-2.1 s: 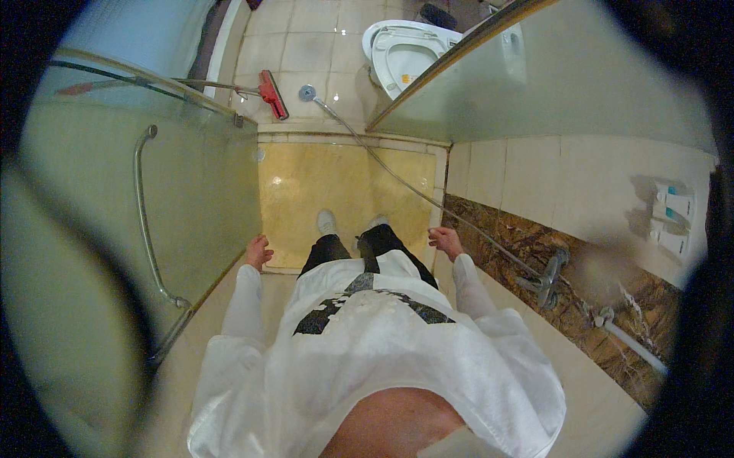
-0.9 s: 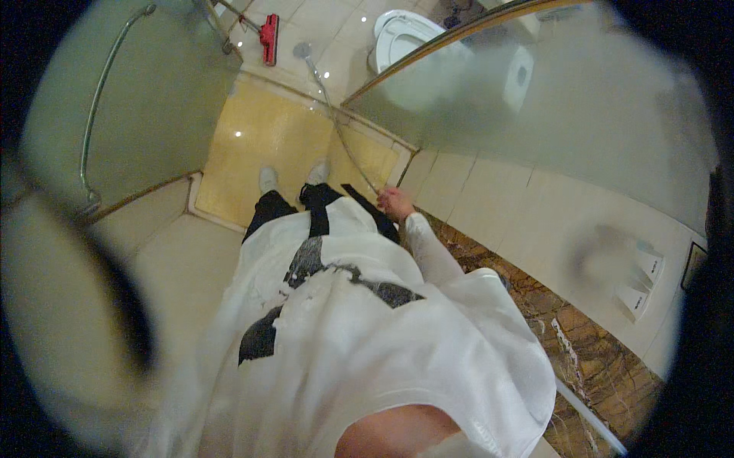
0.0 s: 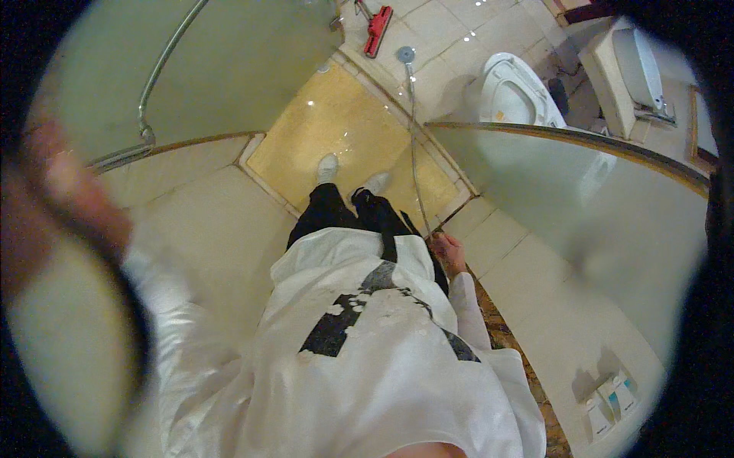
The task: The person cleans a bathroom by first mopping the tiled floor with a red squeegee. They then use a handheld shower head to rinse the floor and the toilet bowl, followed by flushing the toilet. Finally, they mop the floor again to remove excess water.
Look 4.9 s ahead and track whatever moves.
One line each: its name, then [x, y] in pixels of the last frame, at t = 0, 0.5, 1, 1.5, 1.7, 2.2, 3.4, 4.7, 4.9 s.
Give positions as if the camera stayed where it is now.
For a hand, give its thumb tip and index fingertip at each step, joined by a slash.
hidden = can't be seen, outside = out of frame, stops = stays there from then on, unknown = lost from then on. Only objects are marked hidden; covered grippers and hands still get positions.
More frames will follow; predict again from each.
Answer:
white toilet seat with lid: [514, 100] [514, 100] [514, 100] [514, 100] [514, 100] [514, 100] [529, 109] [499, 47] [527, 61]
right hand: [441, 235]/[438, 239] [448, 213]/[441, 215] [415, 153]/[416, 160] [453, 101]/[447, 106] [480, 91]/[473, 95] [486, 110]/[472, 114] [504, 134]/[496, 141] [499, 26]/[518, 27] [517, 37]/[531, 48]

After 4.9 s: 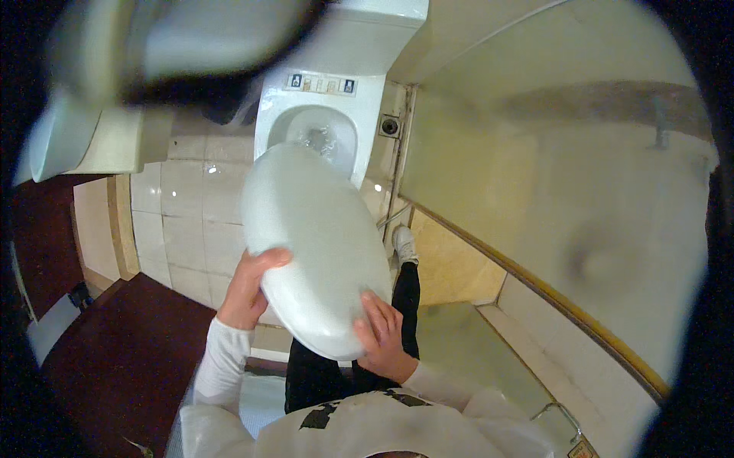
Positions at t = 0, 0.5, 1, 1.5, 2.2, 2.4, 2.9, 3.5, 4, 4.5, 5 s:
white toilet seat with lid: [318, 250] [431, 148] [414, 122] [418, 135] stops
left hand: [287, 259]/[292, 238] [378, 207]/[357, 183] [238, 328]/[225, 327] [277, 308]/[263, 303] [270, 308]/[260, 304] [272, 303]/[265, 299] [274, 291]/[273, 286] [274, 290]/[274, 286] [268, 290]/[268, 285] [258, 282]/[258, 276] [267, 286]/[266, 280]
right hand: [355, 332]/[355, 318] [449, 183]/[475, 165] [431, 117]/[442, 109] [427, 94]/[431, 89] outside outside outside outside outside outside outside

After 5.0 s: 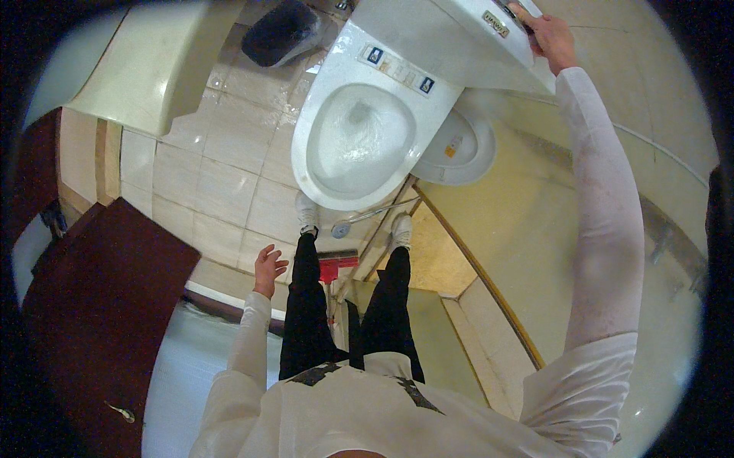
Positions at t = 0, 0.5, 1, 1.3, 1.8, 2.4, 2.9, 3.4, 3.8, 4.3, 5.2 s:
chrome handheld shower head: [345, 227] [345, 227] [345, 227] [345, 227] [345, 227] [345, 227] [346, 225] [362, 253] [433, 317] [598, 334] [673, 302]
left hand: [277, 254]/[273, 245] [276, 255]/[274, 246] [281, 258]/[278, 249] [285, 271]/[283, 264] [376, 336]/[374, 331] [382, 292]/[378, 288] [381, 293]/[375, 291] [388, 296]/[382, 294] [366, 283]/[362, 278] [311, 303]/[308, 294] [381, 349]/[374, 341]
right hand: [514, 6]/[534, 32] [518, 7]/[539, 34] [518, 9]/[537, 34] [520, 12]/[541, 27] outside/[531, 1] [370, 237]/[371, 230] [374, 212]/[370, 204] [395, 246]/[398, 238] [469, 291]/[469, 289] [574, 299]/[578, 300] [654, 267]/[653, 268]

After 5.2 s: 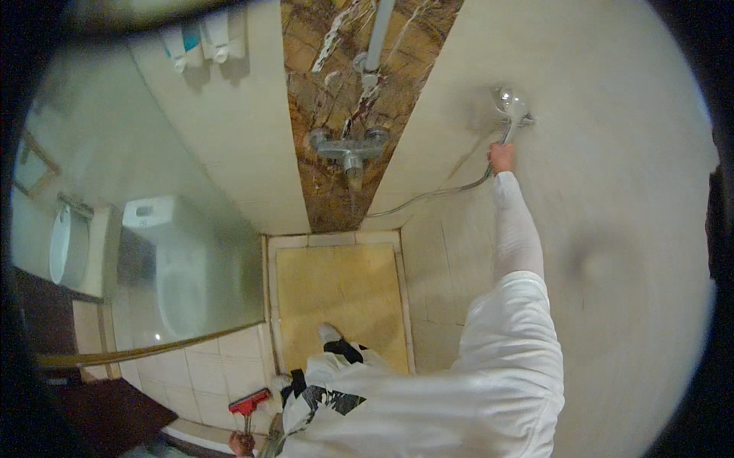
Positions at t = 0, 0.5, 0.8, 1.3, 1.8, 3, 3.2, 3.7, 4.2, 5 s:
red squeegee mop: [247, 405] [247, 405] [247, 405] [244, 405] [241, 405] [136, 363] [112, 364] [143, 378] [242, 405] [110, 335]
left hand: [239, 425]/[238, 422] [270, 427]/[270, 426] [272, 432]/[268, 430] [243, 448]/[245, 454] outside [211, 418]/[221, 419] [156, 385]/[162, 385] [209, 412]/[214, 410] [294, 428]/[302, 427] [148, 360]/[148, 362]
right hand: [493, 145]/[496, 146] [434, 225]/[443, 221] [361, 309]/[365, 306] [243, 341]/[245, 337] [181, 373]/[182, 371] [191, 390]/[189, 387] [143, 366]/[142, 364] [190, 386]/[191, 386] [298, 415]/[297, 416] [137, 338]/[138, 338]

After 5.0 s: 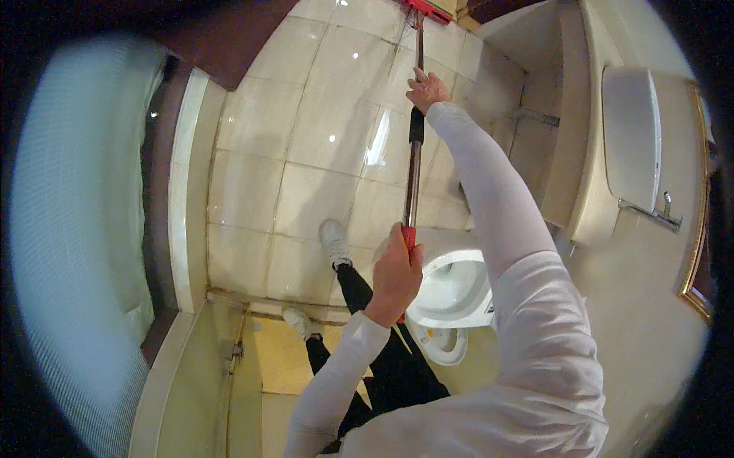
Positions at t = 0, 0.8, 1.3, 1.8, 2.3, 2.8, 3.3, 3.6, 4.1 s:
red squeegee mop: [422, 8] [330, 201] [495, 57] [452, 125] [432, 170] [483, 138] [407, 206] [484, 201] [429, 214]
left hand: [406, 254]/[398, 239] [288, 441]/[282, 441] [410, 273]/[403, 266] [310, 407]/[299, 405] [248, 452]/[240, 450] [243, 336]/[231, 327] [93, 344]/[83, 332] [171, 296]/[155, 289] unknown
right hand: [412, 103]/[409, 100] [299, 391]/[301, 389] [443, 155]/[439, 153] [356, 261]/[356, 263] [304, 344]/[302, 338] [341, 223]/[345, 223] [204, 282]/[205, 273] [301, 225]/[307, 225] [267, 103]/[276, 105]

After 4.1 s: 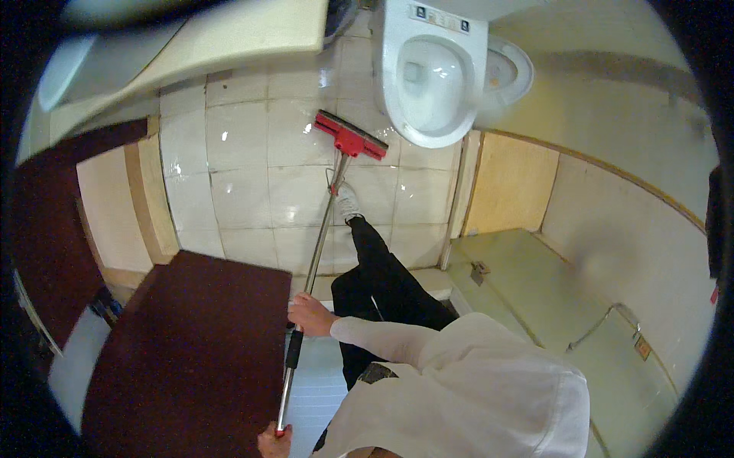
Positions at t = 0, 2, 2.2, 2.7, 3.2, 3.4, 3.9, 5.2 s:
red squeegee mop: [350, 141] [431, 166] [424, 173] [431, 164] [445, 159] [451, 160] [451, 171] [495, 202]
white toilet seat with lid: [503, 73] [491, 74] [491, 74] [488, 74] [514, 125] [534, 141] [523, 54] [446, 78]
left hand: [292, 427]/[281, 431] [177, 351]/[161, 332] [168, 368]/[149, 354] [182, 367]/[172, 357] [185, 330]/[176, 316] [192, 311]/[183, 297] [188, 305]/[180, 291] [179, 253]/[186, 250]
right hand: [300, 321]/[299, 319] [496, 99]/[505, 102] [505, 81]/[518, 96] [504, 83]/[514, 86] [539, 131]/[547, 128] [569, 154]/[574, 141] [582, 102]/[585, 77] [366, 186]/[371, 188]

